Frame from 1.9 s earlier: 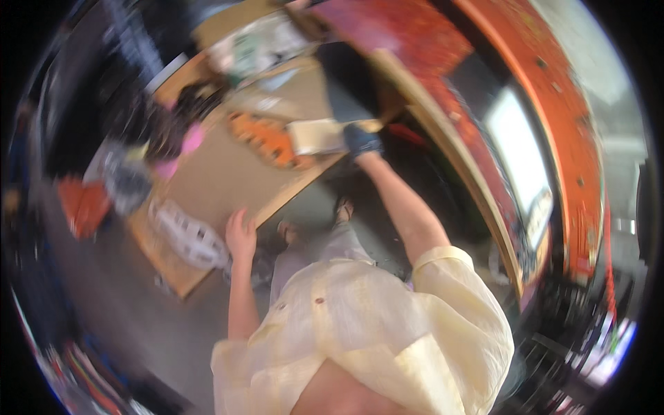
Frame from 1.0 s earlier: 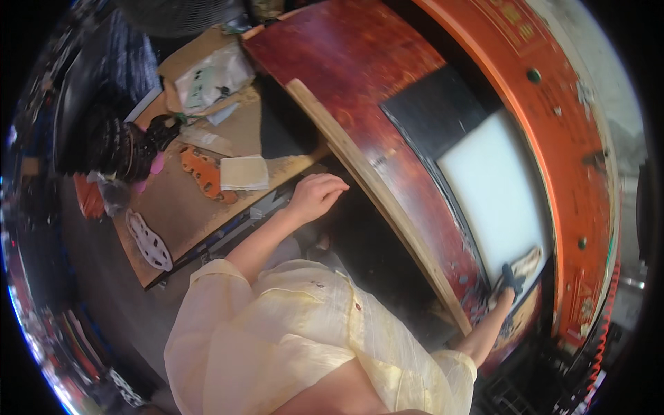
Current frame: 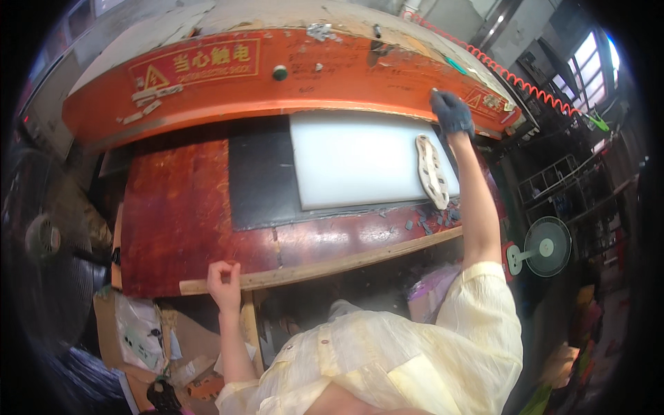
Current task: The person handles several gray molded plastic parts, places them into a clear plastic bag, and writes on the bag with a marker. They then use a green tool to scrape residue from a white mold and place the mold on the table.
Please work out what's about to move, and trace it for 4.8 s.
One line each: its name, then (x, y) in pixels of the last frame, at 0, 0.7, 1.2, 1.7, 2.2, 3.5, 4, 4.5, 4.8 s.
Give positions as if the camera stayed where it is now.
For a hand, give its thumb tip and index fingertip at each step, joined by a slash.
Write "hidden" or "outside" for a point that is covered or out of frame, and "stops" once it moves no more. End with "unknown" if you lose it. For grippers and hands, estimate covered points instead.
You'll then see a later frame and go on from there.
white shoe-shaped cutting mold with dark metal underside: (432, 171) (432, 171) (432, 171) (432, 171) (431, 164) (463, 195) stops
green-handled scissors: (456, 66) (496, 141) (513, 192) (481, 195) (474, 195) (481, 179) (486, 184) (479, 204) (500, 189)
left hand: (234, 267)/(227, 271) (316, 237)/(315, 238) (406, 211)/(405, 204) (441, 198)/(427, 171) (437, 187)/(423, 167) (451, 209)/(460, 211) (453, 205)/(464, 210) (450, 209)/(464, 217) (449, 208)/(465, 216)
right hand: (435, 99)/(436, 99) (468, 60)/(470, 57) (513, 194)/(511, 187) (486, 195)/(484, 193) (475, 198)/(470, 193) (481, 183)/(477, 181) (485, 189)/(481, 187) (479, 212)/(475, 206) (497, 196)/(494, 191)

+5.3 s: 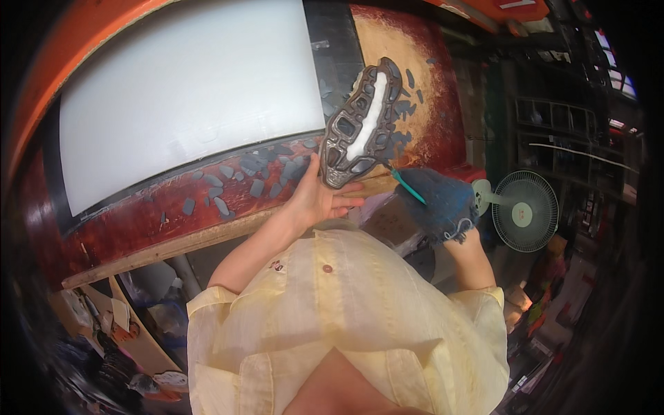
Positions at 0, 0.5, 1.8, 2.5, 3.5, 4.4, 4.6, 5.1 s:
white shoe-shaped cutting mold with dark metal underside: (360, 123) (361, 121) (357, 119) (363, 119) (353, 121) (362, 136) (367, 142) (361, 150)
green-handled scissors: (405, 184) (366, 185) (429, 127) (402, 143) (437, 105) (413, 117) (427, 124) (425, 151)
left hand: (314, 151)/(356, 171) (313, 149)/(354, 167) (304, 153)/(327, 161) (311, 153)/(333, 161) (291, 157)/(310, 163) (309, 165)/(329, 182) (308, 175)/(326, 194) (291, 171)/(304, 185)
right hand: (405, 194)/(401, 177) (375, 193)/(369, 180) (426, 135)/(424, 123) (418, 139)/(414, 137) (438, 111)/(432, 102) (417, 120)/(405, 113) (439, 127)/(430, 116) (455, 134)/(452, 122)

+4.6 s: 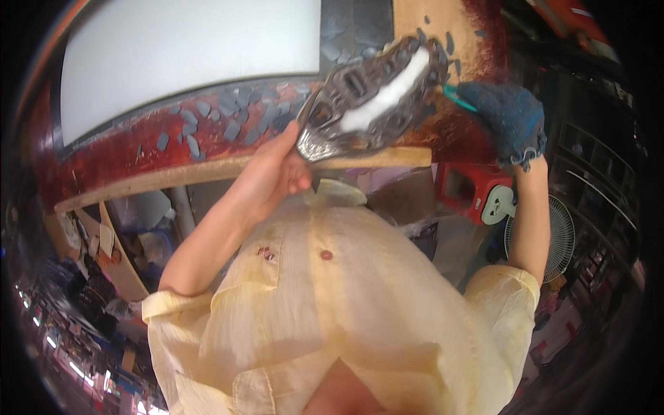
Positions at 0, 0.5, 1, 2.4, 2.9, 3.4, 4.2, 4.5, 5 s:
white shoe-shaped cutting mold with dark metal underside: (371, 100) (364, 108) (370, 120) (362, 124) stops
green-handled scissors: (456, 98) (446, 130) (498, 118) (428, 180) (435, 163) (479, 134) (458, 134) (473, 128) (442, 126)
left hand: (289, 125)/(309, 152) (272, 117)/(288, 136) (272, 111)/(295, 121) (270, 116)/(293, 119) (278, 116)/(300, 117) (278, 113)/(298, 118) (273, 106)/(297, 117) (275, 109)/(296, 116) (281, 109)/(302, 118)
right hand: (471, 107)/(463, 89) (490, 121)/(490, 106) (506, 129)/(502, 111) (426, 194)/(431, 179) (441, 178)/(443, 153) (477, 137)/(474, 130) (469, 136)/(471, 125) (474, 133)/(475, 120) (451, 135)/(449, 120)

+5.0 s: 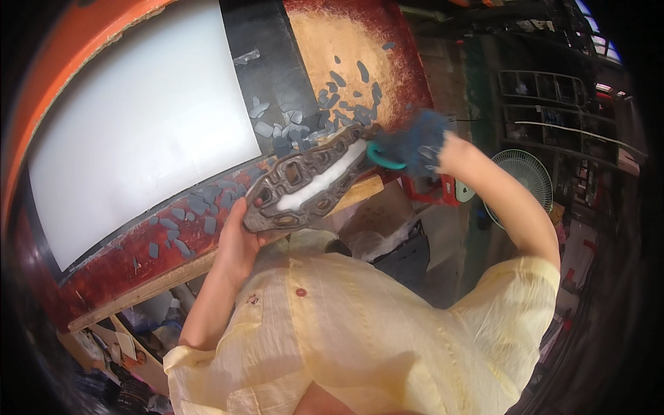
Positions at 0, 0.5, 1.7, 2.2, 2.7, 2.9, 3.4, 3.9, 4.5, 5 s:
white shoe-shaped cutting mold with dark metal underside: (311, 181) (281, 175) (278, 173) (281, 180) (282, 179) (282, 178) (283, 178) (286, 174) (293, 187) (136, 334)
green-handled scissors: (380, 156) (382, 142) (352, 168) (424, 174) (368, 221) (374, 204) hidden hidden hidden hidden
left hand: (242, 196)/(262, 195) (192, 198)/(216, 186) (200, 210)/(223, 202) (207, 217)/(227, 213) (213, 211)/(235, 201) (219, 210)/(240, 201) (223, 202)/(241, 196) (213, 193)/(244, 187) (235, 243)/(254, 232) (186, 380)/(185, 376)
right hand: (389, 160)/(384, 147) (380, 147)/(371, 127) (370, 161)/(364, 152) (404, 173)/(405, 153) (370, 196)/(360, 192) (396, 176)/(378, 174) unknown

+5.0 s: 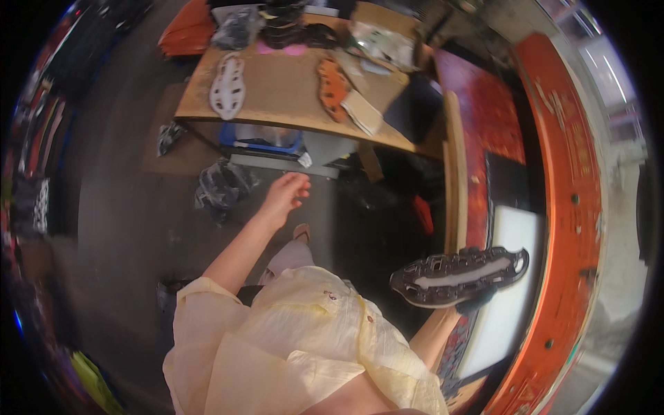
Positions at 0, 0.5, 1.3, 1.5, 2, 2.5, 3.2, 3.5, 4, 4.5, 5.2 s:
white shoe-shaped cutting mold with dark metal underside: (460, 277) (324, 116) (241, 93) (241, 94) (234, 92) (228, 94) (227, 93) (227, 93) (227, 92) (231, 79) (233, 83)
pale yellow notepad: (361, 112) (361, 112) (361, 112) (361, 112) (361, 112) (363, 112) (379, 98) (395, 106) (386, 93) stops
left hand: (303, 177)/(306, 179) (210, 210)/(214, 209) (200, 239)/(203, 240) (190, 203)/(192, 204) (239, 106)/(221, 98) (237, 103)/(218, 98) (234, 104)/(216, 99) (233, 104)/(215, 99) (232, 105)/(215, 100) (242, 94)/(234, 88) (365, 81)/(366, 81)
right hand: (488, 273)/(481, 253) (329, 80)/(317, 89) (239, 84)/(252, 85) (269, 115)/(278, 116) (320, 144)/(326, 144) (357, 128)/(366, 117) (393, 109)/(395, 104) (408, 119)/(404, 118) (389, 126)/(391, 127) (403, 87)/(397, 91) (403, 70)/(404, 70)

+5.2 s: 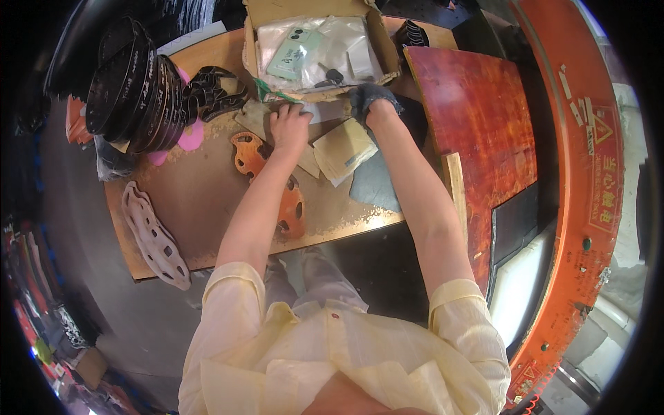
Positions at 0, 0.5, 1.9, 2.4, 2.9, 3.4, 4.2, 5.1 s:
small white paper slip: (327, 110) (327, 128) (489, 295) (504, 292) (515, 301) (542, 269) (511, 283) (511, 290)
black marker pen: hidden hidden (590, 335) (590, 302) (550, 342) (514, 333) (522, 323) (529, 364)
black marker cap: hidden hidden hidden hidden (535, 326) (490, 314) hidden (500, 283)
left hand: (306, 121)/(307, 117) (313, 141)/(317, 141) (495, 289)/(498, 285) (510, 286)/(514, 273) (508, 299)/(527, 287) (488, 310)/(498, 308) (496, 290)/(506, 287) (504, 284)/(509, 281)
right hand: (357, 82)/(359, 84) (361, 87)/(357, 90) (519, 327)/(515, 318) (588, 302)/(592, 294) (541, 342)/(544, 338) (500, 323)/(502, 319) (509, 313)/(506, 310) (510, 357)/(511, 354)

